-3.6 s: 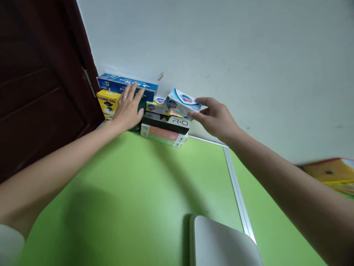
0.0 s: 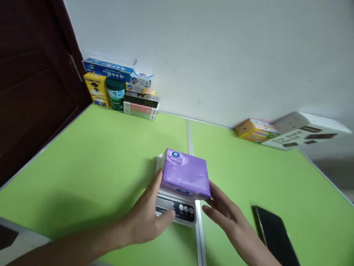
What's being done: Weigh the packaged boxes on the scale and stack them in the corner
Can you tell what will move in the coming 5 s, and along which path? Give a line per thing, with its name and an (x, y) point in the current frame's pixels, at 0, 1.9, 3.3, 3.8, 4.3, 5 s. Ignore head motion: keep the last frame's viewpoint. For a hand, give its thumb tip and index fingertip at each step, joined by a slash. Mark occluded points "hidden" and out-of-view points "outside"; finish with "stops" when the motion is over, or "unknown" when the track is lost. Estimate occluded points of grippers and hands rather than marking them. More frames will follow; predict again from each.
purple tissue pack: (185, 175) (128, 114) stops
yellow and orange soap pack: (256, 131) (256, 131) (252, 128) (228, 155) (184, 170) (177, 143)
left hand: (171, 206)/(159, 167) (228, 189)/(224, 194) (242, 134)/(247, 128) (203, 168)/(212, 144) (164, 193)/(163, 153) (157, 146)/(157, 125)
right hand: (203, 198)/(200, 174) (240, 191)/(234, 191) (258, 137)/(257, 130) (252, 181)/(235, 150) (205, 203)/(196, 165) (177, 153)/(185, 139)

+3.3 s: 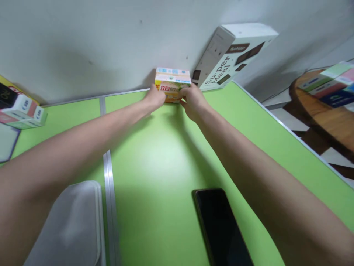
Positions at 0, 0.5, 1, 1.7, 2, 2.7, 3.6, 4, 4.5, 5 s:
purple tissue pack: (7, 143) (7, 143) (7, 143) (7, 143) outside outside outside stops
yellow and orange soap pack: (173, 84) (110, 166) (31, 247) (26, 185) (29, 147) (1, 143) outside stops
white Super Meal box: (232, 56) (232, 56) (232, 56) (232, 56) (232, 56) (232, 56) (232, 56) (231, 54) (251, 55) (198, 131)
left hand: (159, 100)/(164, 87) (60, 228)/(84, 157) outside outside outside outside (139, 204)/(148, 196) (226, 74)/(248, 32) (232, 71)/(253, 51) (187, 171)/(193, 137)
right hand: (176, 96)/(173, 85) (117, 239)/(97, 166) outside/(38, 233) outside/(24, 176) (9, 166)/(32, 140) outside/(1, 146) (158, 216)/(142, 209) (236, 79)/(251, 50) (253, 66)/(266, 47) (277, 174)/(298, 120)

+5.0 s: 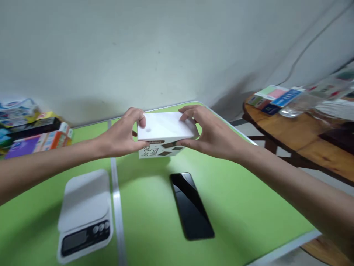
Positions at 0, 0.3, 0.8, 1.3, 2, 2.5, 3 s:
white Super Meal box: (165, 134) (93, 166) (81, 177) outside outside outside outside
left hand: (145, 142)/(142, 128) (34, 196)/(18, 180) (26, 218)/(18, 157) outside (7, 167)/outside (11, 164)/outside (19, 211)/(20, 191)
right hand: (179, 141)/(178, 122) (86, 193)/(84, 163) (59, 192)/(64, 148) outside outside outside (9, 207)/(7, 213)

